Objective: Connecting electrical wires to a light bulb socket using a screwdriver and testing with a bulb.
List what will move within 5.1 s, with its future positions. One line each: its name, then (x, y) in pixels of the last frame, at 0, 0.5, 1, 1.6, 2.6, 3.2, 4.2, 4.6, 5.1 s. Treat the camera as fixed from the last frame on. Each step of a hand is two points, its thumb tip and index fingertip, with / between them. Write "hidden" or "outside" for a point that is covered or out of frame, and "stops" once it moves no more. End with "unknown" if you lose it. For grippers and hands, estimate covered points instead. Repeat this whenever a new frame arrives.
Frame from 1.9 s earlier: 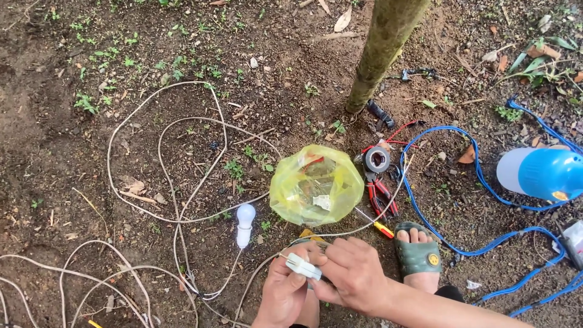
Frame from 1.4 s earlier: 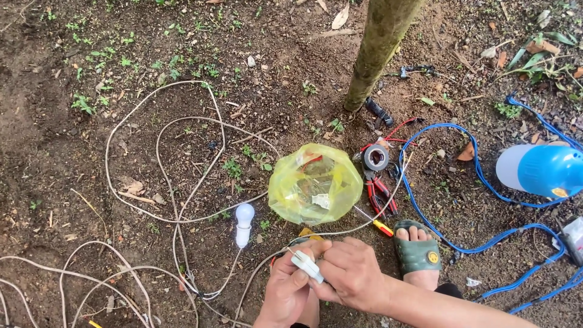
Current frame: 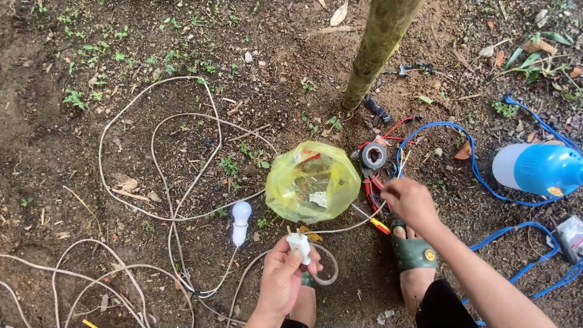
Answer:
white electrical plug: (299, 246) (303, 243) (293, 234) (288, 233) (289, 231) (291, 234) stops
yellow and red screwdriver: (377, 223) (374, 217) (354, 223) (343, 243) (334, 245) (341, 241) (337, 244) (340, 251) (340, 243)
long beige electrical cable: (332, 264) (337, 263) (334, 254) (330, 256) (325, 261) (325, 269) (325, 274) stops
left hand: (300, 251)/(309, 243) (306, 247)/(311, 235) (301, 245)/(299, 229) (297, 244)/(292, 232) (297, 242)/(291, 234) (299, 243)/(294, 236) stops
right hand: (385, 195)/(385, 194) (379, 222)/(389, 226) (365, 230)/(359, 221) (358, 258)/(348, 242) (344, 264)/(343, 247) (343, 258)/(345, 235) (354, 266)/(340, 245) (341, 269)/(336, 241) (341, 261)/(344, 248)

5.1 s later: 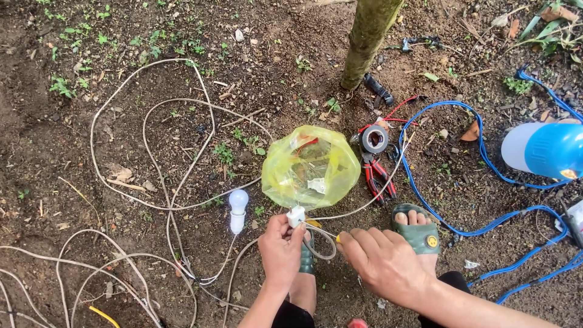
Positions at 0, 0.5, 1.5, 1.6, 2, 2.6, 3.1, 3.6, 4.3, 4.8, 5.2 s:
right hand: (344, 246)/(347, 233) (357, 251)/(343, 232) (358, 254)/(340, 237) (356, 251)/(343, 235) (343, 242)/(347, 224) (345, 239)/(344, 222) (343, 242)/(346, 229) (344, 242)/(352, 239) (354, 251)/(338, 234) (354, 251)/(338, 230) (355, 246)/(343, 233)

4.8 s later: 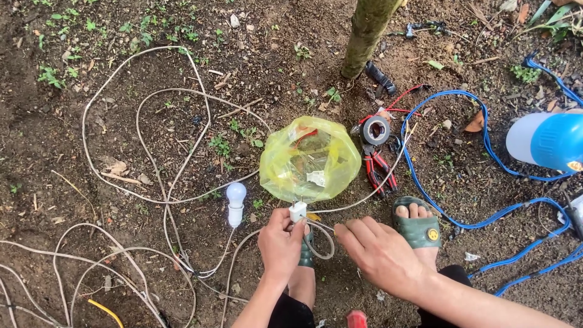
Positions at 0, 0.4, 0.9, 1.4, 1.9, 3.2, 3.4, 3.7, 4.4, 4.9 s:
yellow and red screwdriver: (334, 231) (336, 230) (338, 235) (335, 239) (333, 236) (349, 238) (348, 230) (338, 232) (345, 234) (356, 230)
left hand: (301, 223)/(298, 215) (303, 223)/(299, 215) (301, 221)/(298, 215) (302, 222)/(297, 210) (304, 221)/(299, 212) (307, 220)/(304, 212) (307, 220)/(304, 212) (307, 221)/(304, 213) (308, 220)/(304, 211) (291, 211)/(300, 203)
right hand: (355, 246)/(339, 225) (356, 241)/(344, 228) (343, 237)/(341, 221) (340, 242)/(323, 232) (342, 244)/(326, 227) (340, 246)/(328, 207) (359, 242)/(331, 216) (353, 248)/(331, 219) (340, 236)/(324, 228) (337, 236)/(328, 229)

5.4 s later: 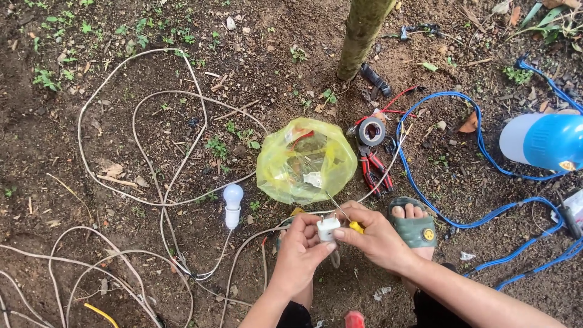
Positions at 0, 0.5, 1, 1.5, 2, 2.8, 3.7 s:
white electrical plug: (328, 229) (341, 220) (353, 226) (350, 220) (365, 236) (358, 245) (323, 222)
yellow and red screwdriver: (355, 227) (360, 228) (364, 228) (367, 218) (381, 221) (385, 215) (386, 214)
long beige electrical cable: (334, 257) (335, 248) (347, 251) (339, 241) (311, 228) (266, 232) (274, 232)
left hand: (332, 247)/(324, 225) (341, 252)/(342, 244) (344, 248)/(340, 238) (341, 248)/(340, 234) (346, 255)/(349, 247) (351, 263)/(338, 250) (306, 223)/(330, 235)
right hand: (334, 234)/(327, 225) (349, 214)/(341, 220) (358, 220)/(343, 219) (359, 233)/(347, 215) (364, 248)/(359, 234) (372, 237)/(361, 219) (372, 225)/(362, 217)

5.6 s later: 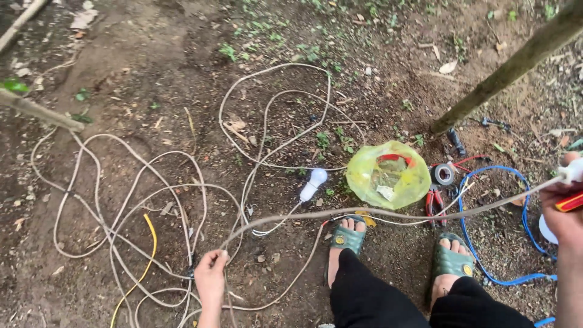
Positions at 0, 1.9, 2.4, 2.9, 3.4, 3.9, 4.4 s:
white electrical plug: (572, 171) hidden outside (185, 194) stops
yellow and red screwdriver: (569, 202) (402, 182) (412, 196) (413, 198) (441, 206) (487, 219) outside
long beige electrical cable: (319, 215) hidden (189, 252) (197, 251) (189, 243) (350, 198) (349, 188)
right hand: outside/(580, 157) (387, 196)/(375, 189) (396, 210)/(386, 205) (396, 211)/(386, 204) (420, 215)/(409, 206) (461, 223)/(449, 210) (557, 200)/(546, 185)

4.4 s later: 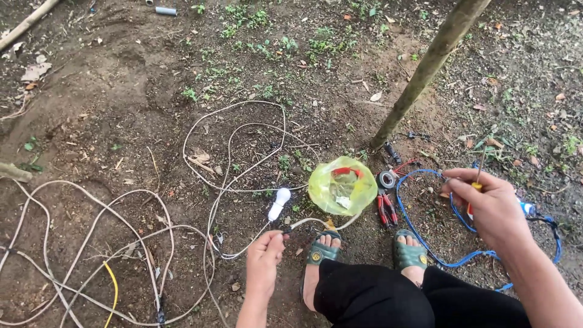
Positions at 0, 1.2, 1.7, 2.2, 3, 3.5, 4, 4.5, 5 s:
yellow and red screwdriver: (476, 187) (347, 226) (363, 203) (347, 222) (354, 202) (351, 199) (339, 210) stops
long beige electrical cable: (314, 220) (304, 286) (344, 225) (334, 246) (325, 227) (328, 230) (297, 224) stops
left hand: (281, 237)/(289, 235) outside unknown
right hand: (455, 184)/(446, 176) (338, 239)/(341, 250) (342, 213)/(341, 208) (330, 229)/(324, 232) (332, 209)/(328, 206) (338, 197)/(332, 190) (341, 211)/(328, 209) (336, 213)/(325, 216) (334, 214)/(327, 211)

